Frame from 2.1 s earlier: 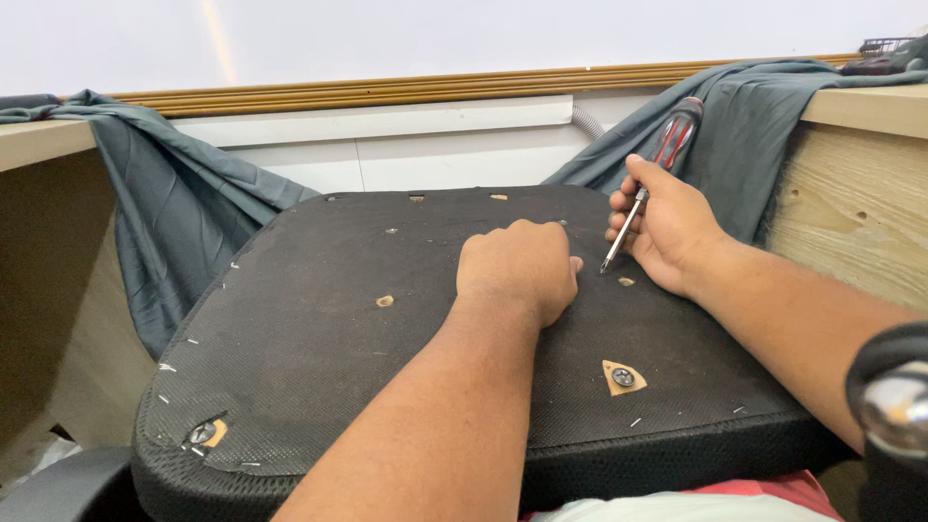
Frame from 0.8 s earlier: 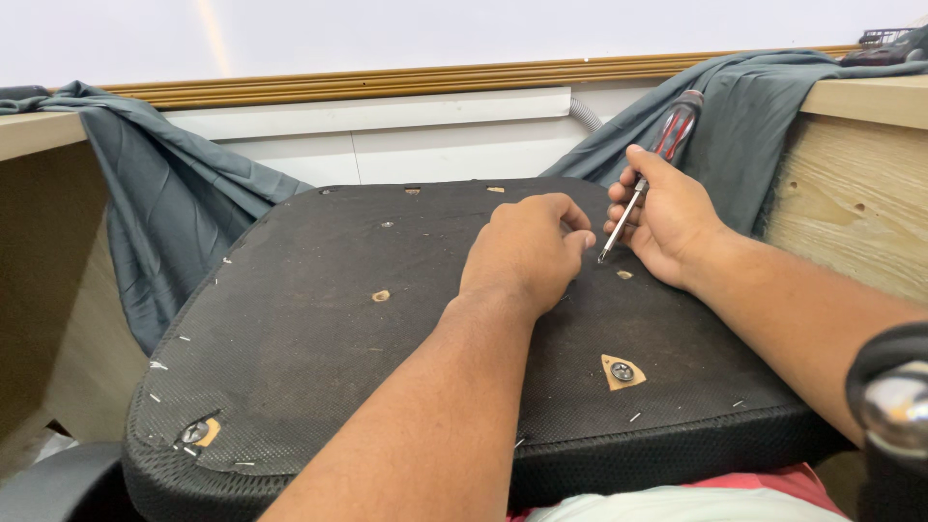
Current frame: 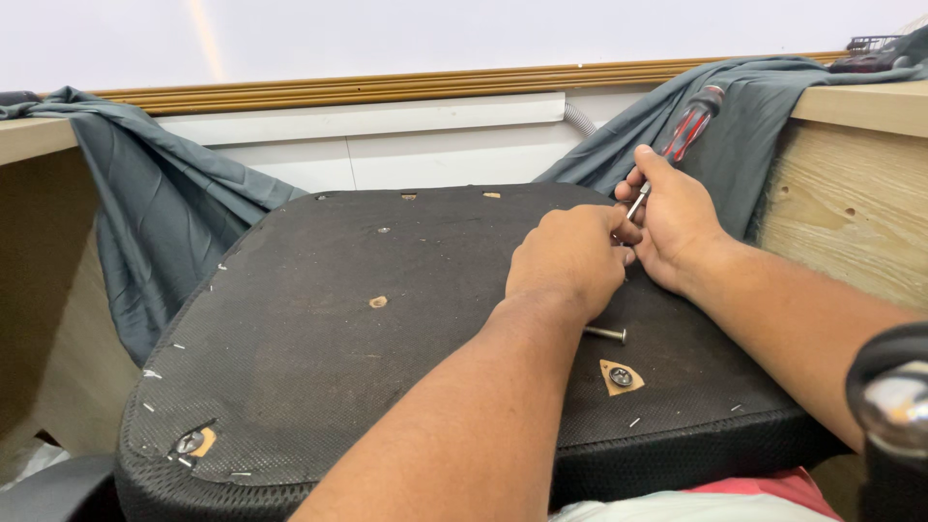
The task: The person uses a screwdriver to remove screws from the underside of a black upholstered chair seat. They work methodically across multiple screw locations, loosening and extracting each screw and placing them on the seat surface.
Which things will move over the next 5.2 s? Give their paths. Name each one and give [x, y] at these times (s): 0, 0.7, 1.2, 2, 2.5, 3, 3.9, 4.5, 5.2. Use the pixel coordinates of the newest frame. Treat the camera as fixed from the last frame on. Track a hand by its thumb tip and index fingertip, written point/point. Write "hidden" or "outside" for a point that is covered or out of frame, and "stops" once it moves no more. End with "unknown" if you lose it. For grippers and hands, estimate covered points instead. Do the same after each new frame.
red and black screwdriver: [671, 157] [688, 142] [676, 139] [614, 155] [631, 156] [621, 160] [623, 160] [627, 155] [619, 160]
silver screw: [616, 239] [625, 257] [625, 266] hidden hidden hidden hidden hidden hidden
left hand: [628, 257]/[633, 246] [636, 279]/[613, 267] [633, 280]/[616, 273] [625, 246]/[620, 244] [624, 267]/[612, 241] [623, 272]/[609, 271] [618, 272]/[624, 258] [634, 241]/[612, 226] [627, 268]/[616, 259]
right hand: [646, 151]/[638, 179] [665, 125]/[658, 163] [651, 129]/[651, 162] [599, 160]/[598, 190] [600, 159]/[612, 189] [627, 152]/[599, 164] [608, 143]/[604, 186] [619, 140]/[597, 171] [618, 140]/[597, 169]

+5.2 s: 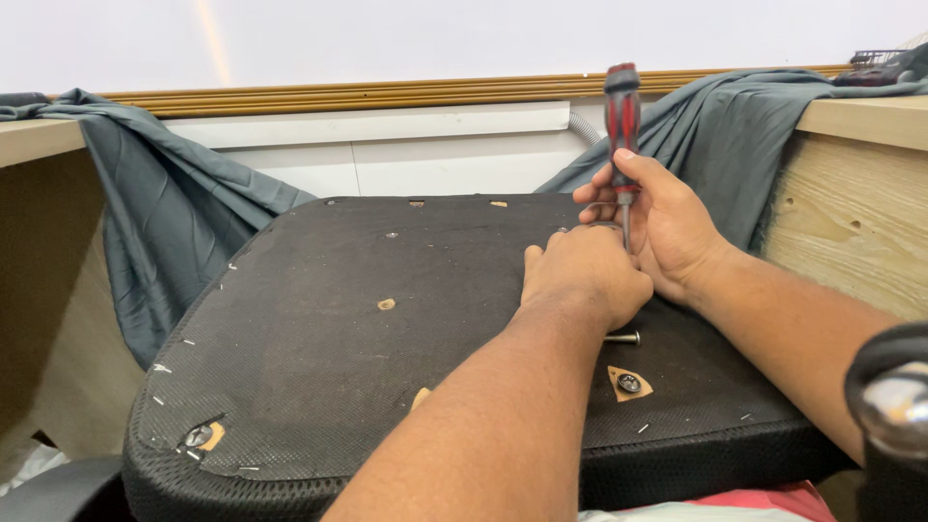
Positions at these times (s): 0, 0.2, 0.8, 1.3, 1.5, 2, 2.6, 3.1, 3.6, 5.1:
red and black screwdriver: [624, 171] [625, 169] [618, 168] [640, 165] [652, 167] [623, 169] [638, 170] [611, 173] [596, 178] [621, 176]
long silver screw: [621, 338] [621, 338] [621, 338] [621, 338] [621, 338] [621, 338] [621, 338] [621, 338] [621, 338] [598, 360]
left hand: [631, 278]/[620, 269] [634, 275]/[623, 262] [624, 286]/[618, 275] [625, 289]/[634, 277] [629, 283]/[633, 275] [621, 286]/[622, 281] [623, 288]/[612, 260] [622, 271]/[610, 249] [629, 268]/[609, 252] [636, 317]/[607, 316]
right hand: [623, 152]/[602, 180] [622, 156]/[607, 184] [599, 172]/[594, 193] [604, 174]/[605, 195] [602, 173]/[606, 196] [598, 179]/[603, 205] [594, 181]/[602, 211] [589, 187]/[581, 209] [581, 199]/[574, 206] [588, 188]/[595, 206]

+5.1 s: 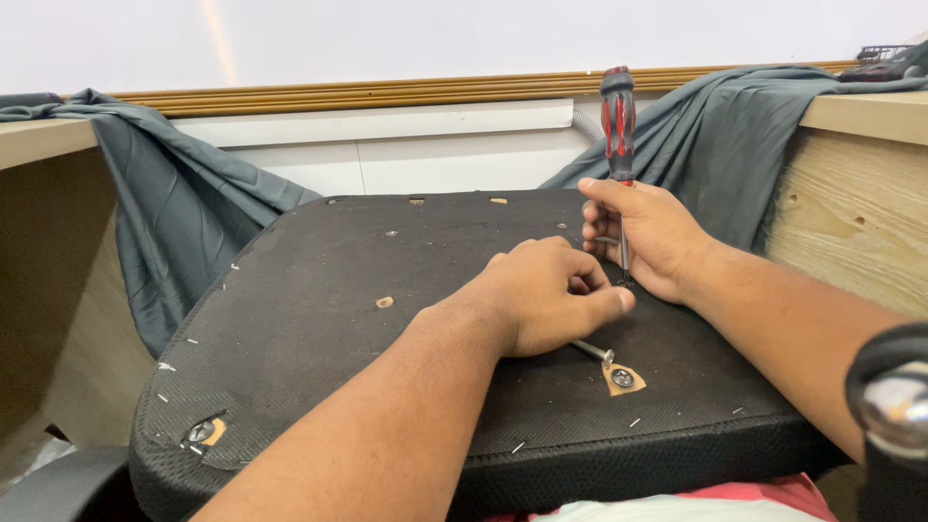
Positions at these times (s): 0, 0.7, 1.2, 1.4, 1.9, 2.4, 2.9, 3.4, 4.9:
red and black screwdriver: [621, 171] [574, 185] [537, 186] [517, 183] [482, 191] [488, 190] [483, 191] [456, 174] [389, 169]
long silver screw: [593, 351] [532, 310] [492, 284] [427, 272] [407, 289] [387, 293] [387, 293] hidden [394, 300]
left hand: [633, 309]/[605, 309] [610, 366]/[557, 326] [484, 285]/[475, 277] [421, 261]/[438, 240] [402, 304]/[401, 290] [389, 277]/[390, 258] [388, 280]/[380, 273] [393, 290]/[382, 280] [395, 291]/[378, 285]
right hand: [587, 183]/[594, 201] [544, 167]/[554, 208] [500, 185]/[506, 235] [483, 196]/[483, 236] [446, 214]/[437, 250] [454, 214]/[440, 238] [444, 215]/[436, 247] [415, 208]/[412, 224] [386, 239]/[381, 246]

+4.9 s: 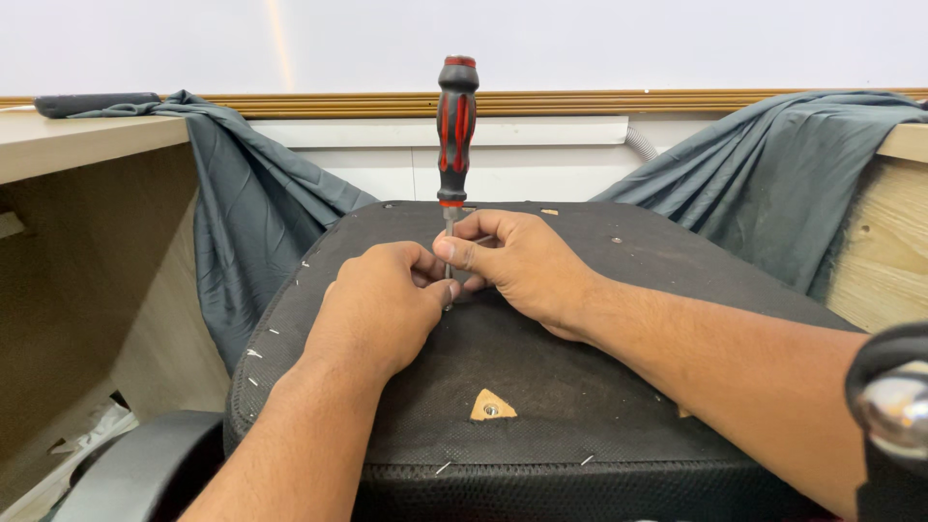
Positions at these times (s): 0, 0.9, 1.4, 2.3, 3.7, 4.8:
red and black screwdriver: [452, 177] [452, 178] [462, 179] [466, 180] [467, 183] [500, 186]
left hand: [450, 293]/[433, 286] [451, 276]/[438, 281] [463, 286]/[437, 279] [454, 278]/[435, 285] [440, 283]/[438, 285] [433, 306]/[459, 280]
right hand: [445, 243]/[438, 249] [441, 253]/[437, 250] [444, 245]/[439, 249] [446, 246]/[441, 244] [452, 242]/[442, 253] [480, 226]/[475, 233]

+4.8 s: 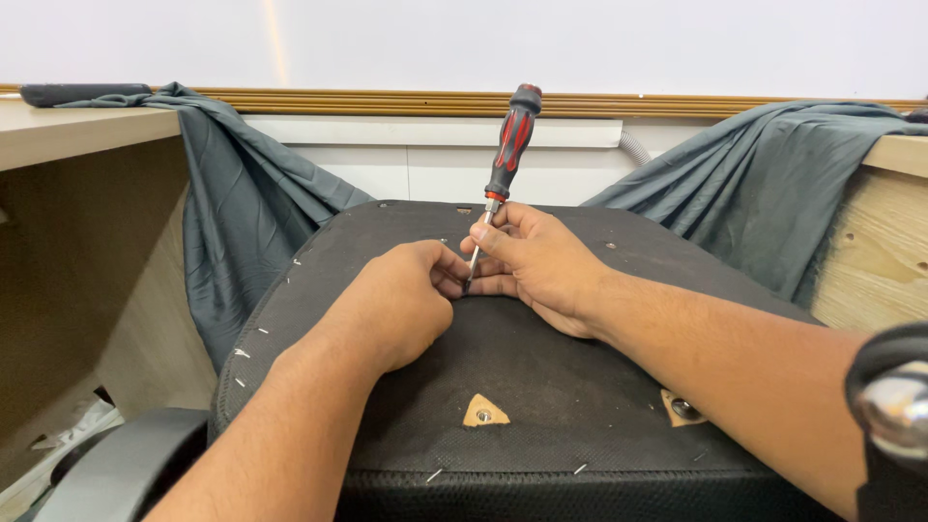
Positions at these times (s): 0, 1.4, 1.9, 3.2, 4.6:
red and black screwdriver: [499, 187] [582, 127] [586, 139] [581, 160] [594, 170]
left hand: [428, 308]/[455, 282] [551, 214]/[535, 211] [557, 215]/[537, 214] [569, 230]/[554, 230] [585, 240]/[568, 232]
right hand: [477, 227]/[472, 234] [560, 157]/[559, 162] [562, 171]/[559, 175] [569, 193]/[561, 193] [583, 200]/[575, 203]

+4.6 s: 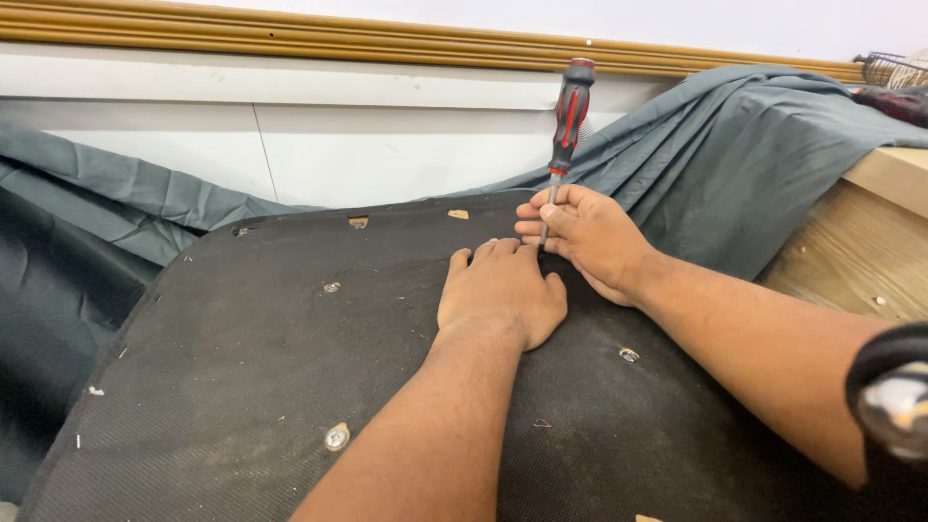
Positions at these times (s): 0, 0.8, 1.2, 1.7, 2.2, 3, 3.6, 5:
left hand: [555, 277]/[524, 250] [553, 280]/[525, 266] [553, 282]/[525, 268] [551, 280]/[525, 259] [549, 280]/[523, 262] [565, 151]/[554, 138] [560, 161]/[541, 149] [575, 173]/[560, 171]
right hand: [545, 206]/[532, 204] [544, 210]/[545, 212] [546, 206]/[537, 212] [542, 212]/[529, 205] [541, 211]/[525, 214] [543, 213]/[527, 209] [559, 107]/[559, 102] [556, 103]/[554, 104]

